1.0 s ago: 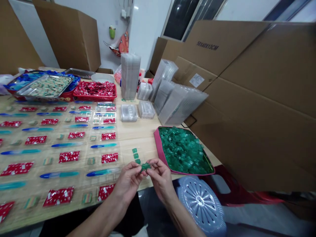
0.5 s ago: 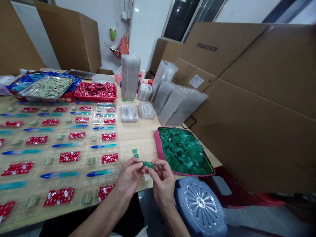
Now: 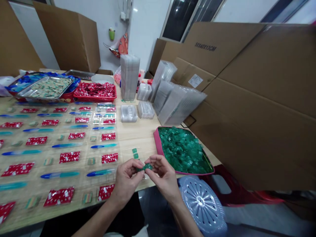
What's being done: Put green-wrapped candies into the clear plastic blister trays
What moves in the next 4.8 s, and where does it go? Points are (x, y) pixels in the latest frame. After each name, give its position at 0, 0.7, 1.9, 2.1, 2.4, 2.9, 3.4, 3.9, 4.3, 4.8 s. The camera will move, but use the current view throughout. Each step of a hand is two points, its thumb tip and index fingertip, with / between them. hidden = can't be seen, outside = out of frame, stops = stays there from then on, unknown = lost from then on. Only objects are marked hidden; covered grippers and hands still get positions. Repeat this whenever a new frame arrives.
clear plastic blister tray: (135, 157) (135, 157) (135, 157) (135, 157) (135, 157) (135, 157) (135, 157) (135, 157) (129, 177) (123, 183)
green-wrapped candy: (147, 167) (148, 168) (143, 171) (143, 170) (145, 173) (143, 176) (150, 171) (140, 176) hidden hidden
left hand: (145, 172)/(143, 169) (145, 172)/(142, 168) (144, 173)/(140, 167) (143, 170)/(140, 169) (144, 172)/(140, 172) (143, 178)/(141, 172) (145, 203)/(146, 203) (138, 205)/(140, 192) (145, 199)/(148, 193) (128, 194)/(135, 182)
right hand: (146, 169)/(150, 159) (148, 169)/(153, 158) (143, 178)/(140, 168) (145, 174)/(143, 167) (146, 176)/(144, 170) (146, 177)/(145, 174) (151, 173)/(149, 171) (142, 176)/(140, 182) (154, 186)/(150, 187) (145, 167)/(146, 157)

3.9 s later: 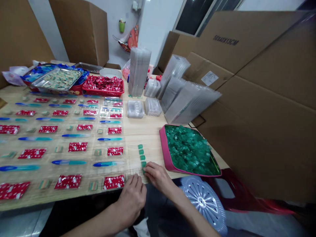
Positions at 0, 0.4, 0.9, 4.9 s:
clear plastic blister tray: (140, 160) (140, 169) (137, 173) (124, 168)
left hand: (141, 198)/(143, 186) (148, 193)/(151, 187) (133, 187)/(140, 176) (126, 167)/(130, 156)
right hand: (147, 171)/(144, 176) (158, 182)/(154, 182) (150, 163)/(151, 153) (141, 148)/(141, 150)

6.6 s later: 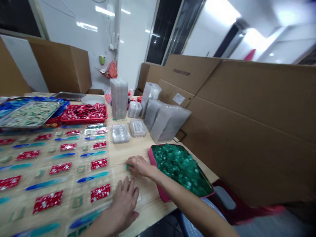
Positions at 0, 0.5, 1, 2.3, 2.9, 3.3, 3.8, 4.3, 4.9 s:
clear plastic blister tray: (126, 180) (128, 178) (128, 182) (125, 193) stops
green-wrapped candy: hidden hidden hidden (136, 180) (134, 185) (132, 183) (134, 172) (132, 174) (129, 176)
left hand: (142, 216)/(139, 190) (140, 217)/(139, 190) (134, 215)/(139, 190) (138, 180)/(137, 184) (134, 183)/(133, 184) (128, 179)/(125, 181) (131, 194)/(131, 196) (130, 206)/(135, 210) (132, 195)/(135, 200)
right hand: (131, 167)/(129, 168) (167, 158)/(161, 158) (164, 161)/(159, 159) (138, 184)/(139, 178) (135, 187)/(135, 186) (134, 185)/(135, 181) (136, 174)/(137, 169) (131, 173)/(130, 175) (167, 163)/(165, 164)

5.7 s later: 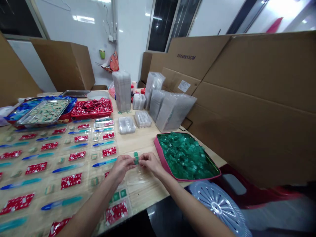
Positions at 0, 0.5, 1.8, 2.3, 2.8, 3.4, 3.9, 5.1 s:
left hand: (137, 160)/(134, 162) (137, 162)/(135, 167) (145, 164)/(144, 168) (147, 167)/(146, 169) (143, 165)/(146, 169) (127, 155)/(132, 159) (122, 149)/(126, 150) (114, 139)/(122, 137)
right hand: (138, 161)/(140, 162) (143, 163)/(142, 166) (165, 152)/(166, 153) (149, 173)/(150, 177) (148, 172)/(144, 174) (131, 94)/(126, 92) (125, 151)/(124, 151) (126, 141)/(128, 143)

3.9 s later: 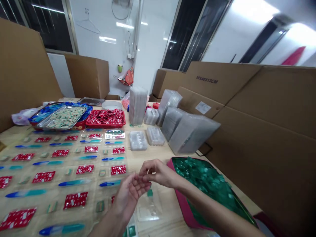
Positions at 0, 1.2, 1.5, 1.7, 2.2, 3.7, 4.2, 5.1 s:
green-wrapped candy: hidden hidden hidden hidden (181, 187) (153, 203) stops
left hand: (136, 172)/(142, 176) (130, 160)/(137, 158) (152, 196)/(150, 194) (161, 212)/(159, 214) (169, 230)/(167, 229) outside/(155, 235) outside/(154, 236) outside/(161, 234)
right hand: (142, 178)/(140, 178) (141, 164)/(143, 166) (185, 171)/(180, 170) (189, 175)/(184, 173) (184, 191)/(182, 185) (155, 205)/(156, 211) (185, 179)/(182, 180) (196, 180)/(199, 184)

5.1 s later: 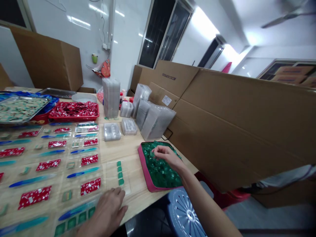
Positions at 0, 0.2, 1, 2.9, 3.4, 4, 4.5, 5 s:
green-wrapped candy: (153, 155) (140, 163) (112, 177) hidden (116, 190) (126, 202) (121, 189) (120, 188)
left hand: (124, 204)/(126, 200) (129, 185)/(129, 179) (115, 179)/(112, 176) unknown
right hand: (153, 153)/(156, 156) (142, 162)/(145, 163) (115, 170)/(117, 168) (102, 120)/(103, 123) (117, 196)/(117, 188) (127, 202)/(126, 197) (123, 190)/(119, 192) (123, 180)/(119, 184)

